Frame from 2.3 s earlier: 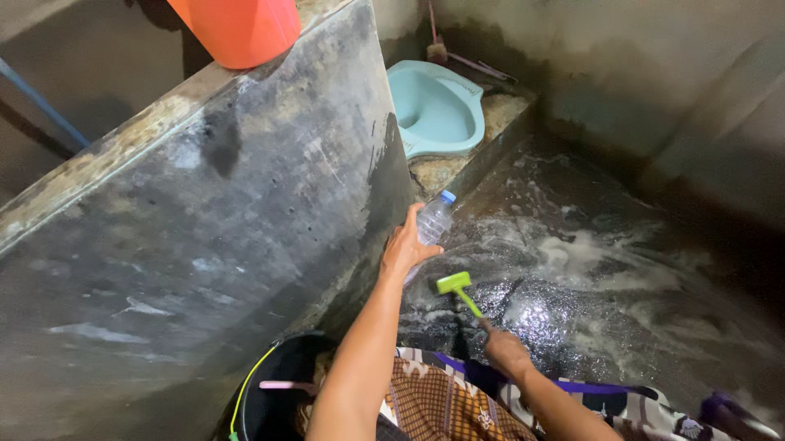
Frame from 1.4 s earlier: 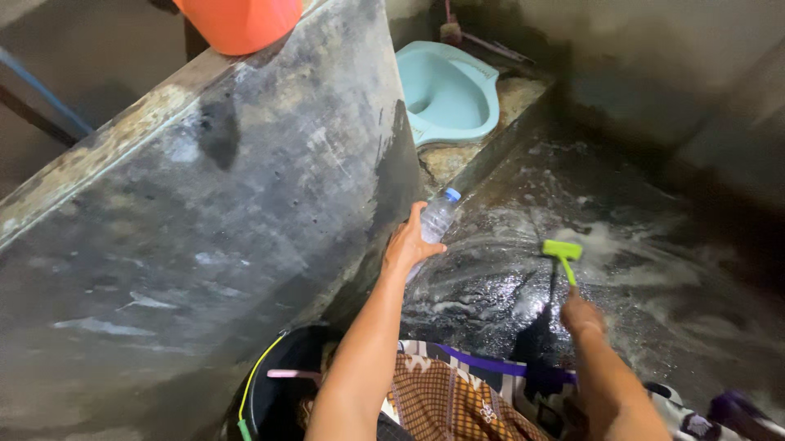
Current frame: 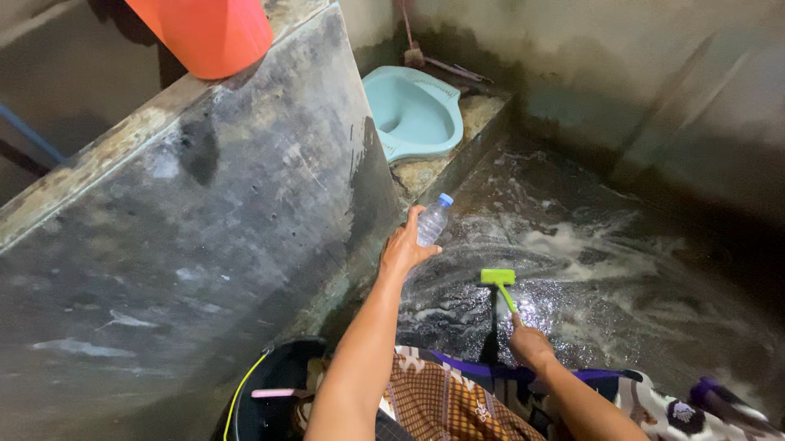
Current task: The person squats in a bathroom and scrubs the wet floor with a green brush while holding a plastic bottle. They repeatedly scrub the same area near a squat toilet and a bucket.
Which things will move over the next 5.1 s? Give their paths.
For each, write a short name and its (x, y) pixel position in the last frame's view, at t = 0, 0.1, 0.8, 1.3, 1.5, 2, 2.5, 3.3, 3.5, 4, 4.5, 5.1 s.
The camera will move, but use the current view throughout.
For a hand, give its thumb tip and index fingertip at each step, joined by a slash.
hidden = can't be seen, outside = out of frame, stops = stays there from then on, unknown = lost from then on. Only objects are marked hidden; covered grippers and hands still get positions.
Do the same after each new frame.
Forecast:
green scrub brush: (502, 288) (489, 292) (493, 291) (540, 287) (475, 295) (475, 279) (500, 276) (441, 309) (428, 303) (455, 250) (525, 233) (400, 304)
clear plastic bottle with blue cap: (429, 225) (430, 225) (429, 225) (421, 226) (427, 225) (416, 230) (414, 228) (422, 227) (420, 231) (411, 234) (397, 231) (411, 233)
left hand: (439, 252)/(421, 207) (439, 251)/(421, 206) (440, 250)/(421, 206) (434, 251)/(414, 207) (437, 250)/(418, 206) (428, 254)/(407, 211) (424, 254)/(404, 209) (431, 251)/(414, 207) (430, 255)/(415, 210) (425, 258)/(407, 213) (408, 255)/(389, 212) (421, 257)/(403, 213)
right hand: (519, 334)/(517, 308) (511, 340)/(505, 313) (523, 337)/(518, 312) (542, 340)/(554, 310) (501, 345)/(499, 325) (503, 318)/(494, 302) (517, 320)/(513, 296) (478, 352)/(469, 330) (463, 341)/(458, 330) (473, 280)/(474, 270) (519, 259)/(527, 252) (437, 339)/(431, 331)

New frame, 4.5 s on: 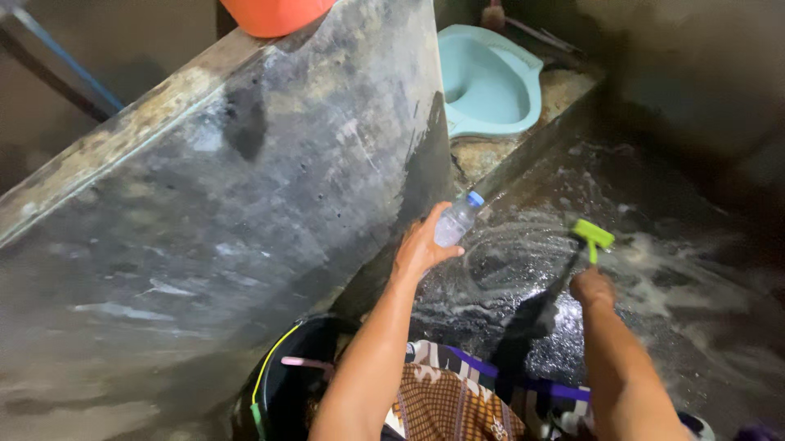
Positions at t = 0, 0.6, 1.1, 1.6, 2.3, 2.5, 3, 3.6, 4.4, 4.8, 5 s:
green scrub brush: (592, 245) (438, 296) (536, 256) (498, 293) (525, 294) (550, 293) (525, 298) (524, 289) (526, 300) (527, 297) (533, 285)
clear plastic bottle with blue cap: (451, 225) (468, 230) (471, 230) (475, 227) (483, 228) (485, 228) (485, 225) stops
left hand: (460, 254)/(447, 204) (474, 259)/(462, 207) (476, 259)/(467, 207) (481, 255)/(473, 203) (489, 259)/(479, 204) (489, 257)/(479, 203) (490, 255)/(480, 201) (490, 254)/(477, 200) stops
right hand: (580, 274)/(591, 266) (471, 339)/(467, 329) (545, 291)/(547, 287) (516, 345)/(513, 322) (549, 337)/(543, 323) (574, 340)/(563, 316) (546, 350)/(545, 327) (517, 319)/(518, 305) (510, 330)/(519, 331) (512, 331)/(517, 324) (524, 302)/(526, 301)

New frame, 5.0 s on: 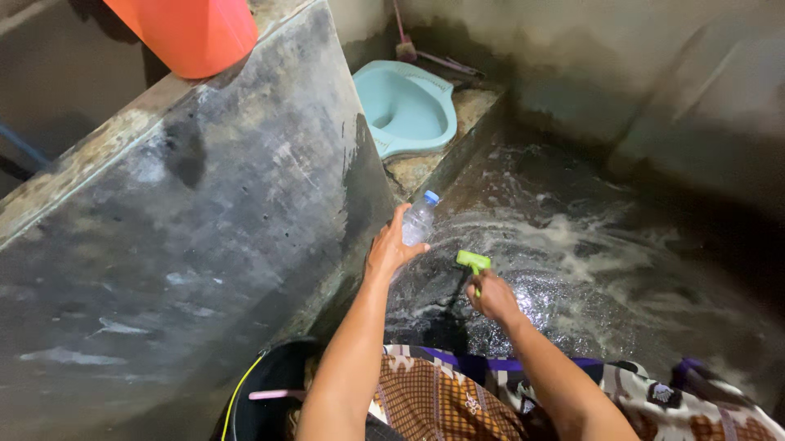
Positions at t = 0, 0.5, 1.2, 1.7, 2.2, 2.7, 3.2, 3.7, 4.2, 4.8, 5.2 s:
green scrub brush: (476, 271) (475, 278) (485, 259) (440, 280) (451, 272) (472, 243) (512, 253) (449, 269) (470, 201) (426, 259) (433, 241)
right hand: (471, 287)/(473, 286) (472, 306)/(473, 296) (484, 295)/(484, 278) (445, 330)/(448, 310) (443, 310)/(448, 294) (470, 271)/(474, 264) (505, 282)/(509, 275) (443, 319)/(449, 302) (472, 236)/(474, 228) (426, 315)/(429, 295) (442, 291)/(442, 271)

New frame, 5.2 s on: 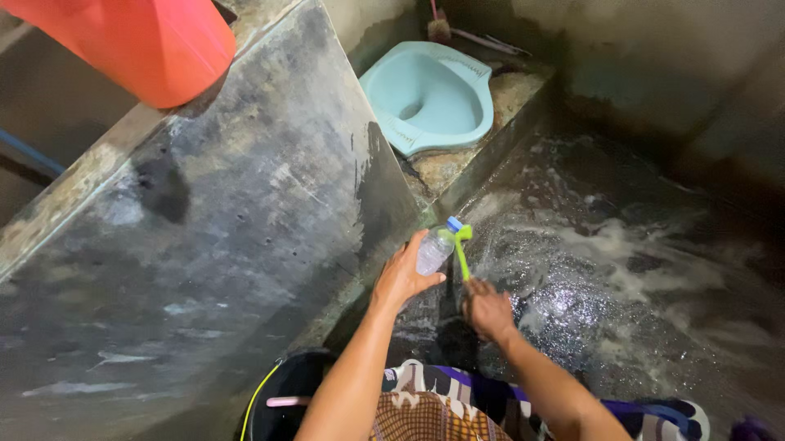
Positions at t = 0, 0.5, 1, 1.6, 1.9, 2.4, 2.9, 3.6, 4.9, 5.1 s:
green scrub brush: (459, 246) (511, 204) (458, 268) (484, 224) (501, 210) (481, 275) (534, 213) (534, 253) (556, 281) (581, 257)
clear plastic bottle with blue cap: (433, 251) (432, 250) (442, 249) (441, 250) (440, 249) (444, 249) (439, 252) (455, 242) (473, 243) (474, 244)
left hand: (442, 280)/(425, 228) (441, 279)/(423, 229) (450, 278)/(433, 227) (448, 278)/(433, 229) (448, 277)/(430, 228) (450, 278)/(435, 227) (446, 281)/(431, 231) (461, 272)/(445, 221) (476, 274)/(465, 222) (477, 277)/(466, 223)
right hand: (465, 303)/(467, 279) (506, 239)/(509, 229) (455, 325)/(453, 303) (490, 271)/(484, 248) (497, 256)/(502, 241) (464, 332)/(468, 311) (530, 259)/(530, 251) (504, 306)/(514, 288) (522, 330)/(537, 312) (561, 305)/(570, 293)

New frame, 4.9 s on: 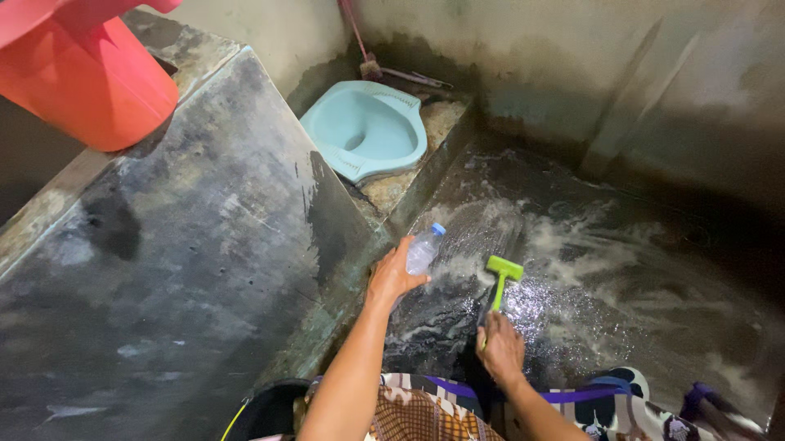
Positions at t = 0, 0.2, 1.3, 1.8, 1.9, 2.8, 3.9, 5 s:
green scrub brush: (502, 279) (521, 254) (520, 267) (526, 249) (500, 259) (502, 242) (433, 241) (478, 271)
clear plastic bottle with blue cap: (421, 254) (421, 255) (424, 254) (421, 254) (422, 252) (411, 254) (389, 258) (400, 253)
left hand: (427, 282)/(411, 236) (428, 284)/(412, 237) (430, 283)/(415, 237) (428, 282)/(412, 236) (428, 280)/(412, 235) (421, 281)/(402, 235) (401, 283)/(379, 241) (411, 281)/(390, 235)
right hand: (479, 329)/(490, 311) (511, 301)/(518, 289) (500, 317)/(500, 309) (502, 284)/(507, 275) (479, 297)/(483, 294) (494, 284)/(495, 265) (428, 288)/(428, 273) (456, 318)/(458, 309)

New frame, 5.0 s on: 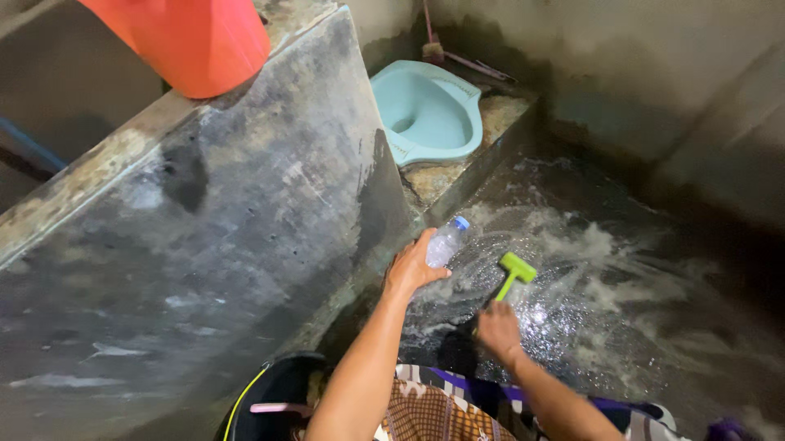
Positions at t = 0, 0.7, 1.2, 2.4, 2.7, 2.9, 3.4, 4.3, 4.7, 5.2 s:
green scrub brush: (510, 278) (583, 277) (527, 325) (482, 297) (502, 274) (476, 299) (431, 293) (412, 293) (422, 290) (423, 296)
clear plastic bottle with blue cap: (440, 247) (475, 253) (486, 250) (442, 257) (420, 260) (410, 263) stops
left hand: (448, 278)/(432, 228) (476, 283)/(468, 233) (487, 281)/(480, 230) (446, 288)/(435, 239) (424, 291)/(409, 241) (417, 293)/(399, 246) stops
right hand: (481, 322)/(484, 313) (560, 318)/(557, 312) (489, 367)/(494, 352) (471, 352)/(470, 345) (489, 309)/(487, 309) (449, 345)/(451, 332) (436, 345)/(435, 341) (417, 344)/(411, 333) (420, 334)/(423, 330) (424, 350)/(423, 341)

